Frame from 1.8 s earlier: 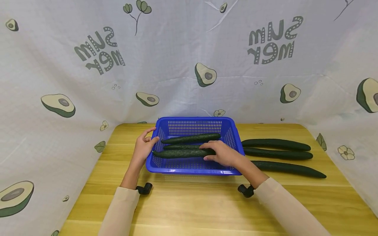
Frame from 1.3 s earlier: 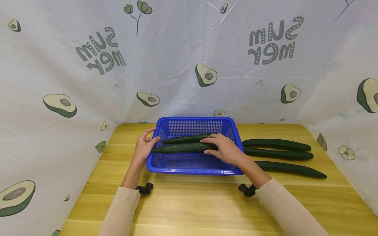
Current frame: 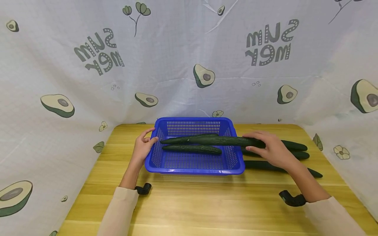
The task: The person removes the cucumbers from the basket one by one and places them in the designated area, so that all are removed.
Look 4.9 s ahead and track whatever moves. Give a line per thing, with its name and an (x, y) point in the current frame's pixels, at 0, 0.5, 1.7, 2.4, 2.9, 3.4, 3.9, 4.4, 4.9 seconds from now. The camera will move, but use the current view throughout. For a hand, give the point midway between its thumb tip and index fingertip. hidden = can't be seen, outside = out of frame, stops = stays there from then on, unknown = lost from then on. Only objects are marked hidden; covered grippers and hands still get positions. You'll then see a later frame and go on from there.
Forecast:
dark green cucumber: (227, 141) (255, 144) (284, 169) (275, 170) (275, 170) (275, 173) (286, 179) stops
right hand: (252, 143) (279, 148) (307, 176) (298, 174) (297, 174) (296, 168) (276, 150) (246, 140) (220, 140)

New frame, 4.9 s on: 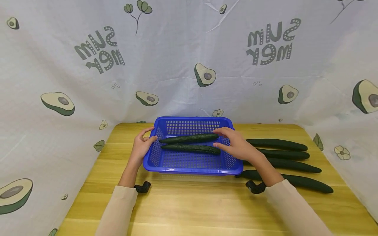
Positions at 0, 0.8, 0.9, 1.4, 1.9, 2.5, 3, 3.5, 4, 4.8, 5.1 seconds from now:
dark green cucumber: (191, 149) (191, 149) (191, 149) (192, 149) (192, 150) (192, 150) (192, 142) (202, 138) (217, 139) (241, 145) (253, 147)
right hand: (220, 140) (203, 145) (203, 146) (207, 150) (207, 151) (202, 149) (206, 143) (219, 139) (234, 141) (260, 148) (273, 150)

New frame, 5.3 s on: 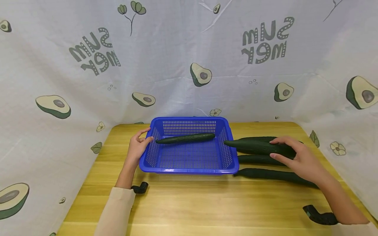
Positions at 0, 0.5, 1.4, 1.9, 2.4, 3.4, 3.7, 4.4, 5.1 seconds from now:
dark green cucumber: (259, 147) (276, 161) (272, 184) (269, 177) (269, 177) (275, 177) stops
right hand: (278, 151) (294, 167) (290, 186) (287, 180) (286, 179) (257, 149) (243, 140) (215, 134) (203, 136)

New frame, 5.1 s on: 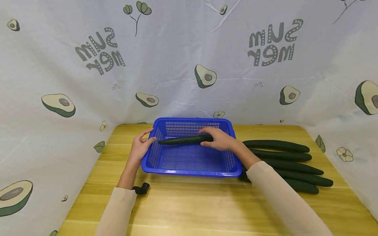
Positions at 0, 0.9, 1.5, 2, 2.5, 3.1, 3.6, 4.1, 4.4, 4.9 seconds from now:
dark green cucumber: (188, 140) (188, 141) (188, 145) (190, 150) (192, 143) (203, 138) (220, 139) (239, 142) (256, 146) (285, 163)
right hand: (207, 138) (207, 145) (206, 146) (206, 149) (210, 142) (224, 138) (240, 140) (262, 143) (279, 149) (309, 166)

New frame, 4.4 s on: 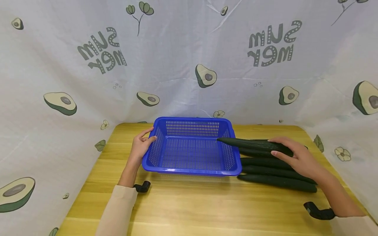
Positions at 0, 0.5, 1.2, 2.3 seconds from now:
dark green cucumber: (256, 146) (283, 162) (284, 183) (278, 191)
right hand: (278, 148) (308, 165) (309, 189) (301, 196)

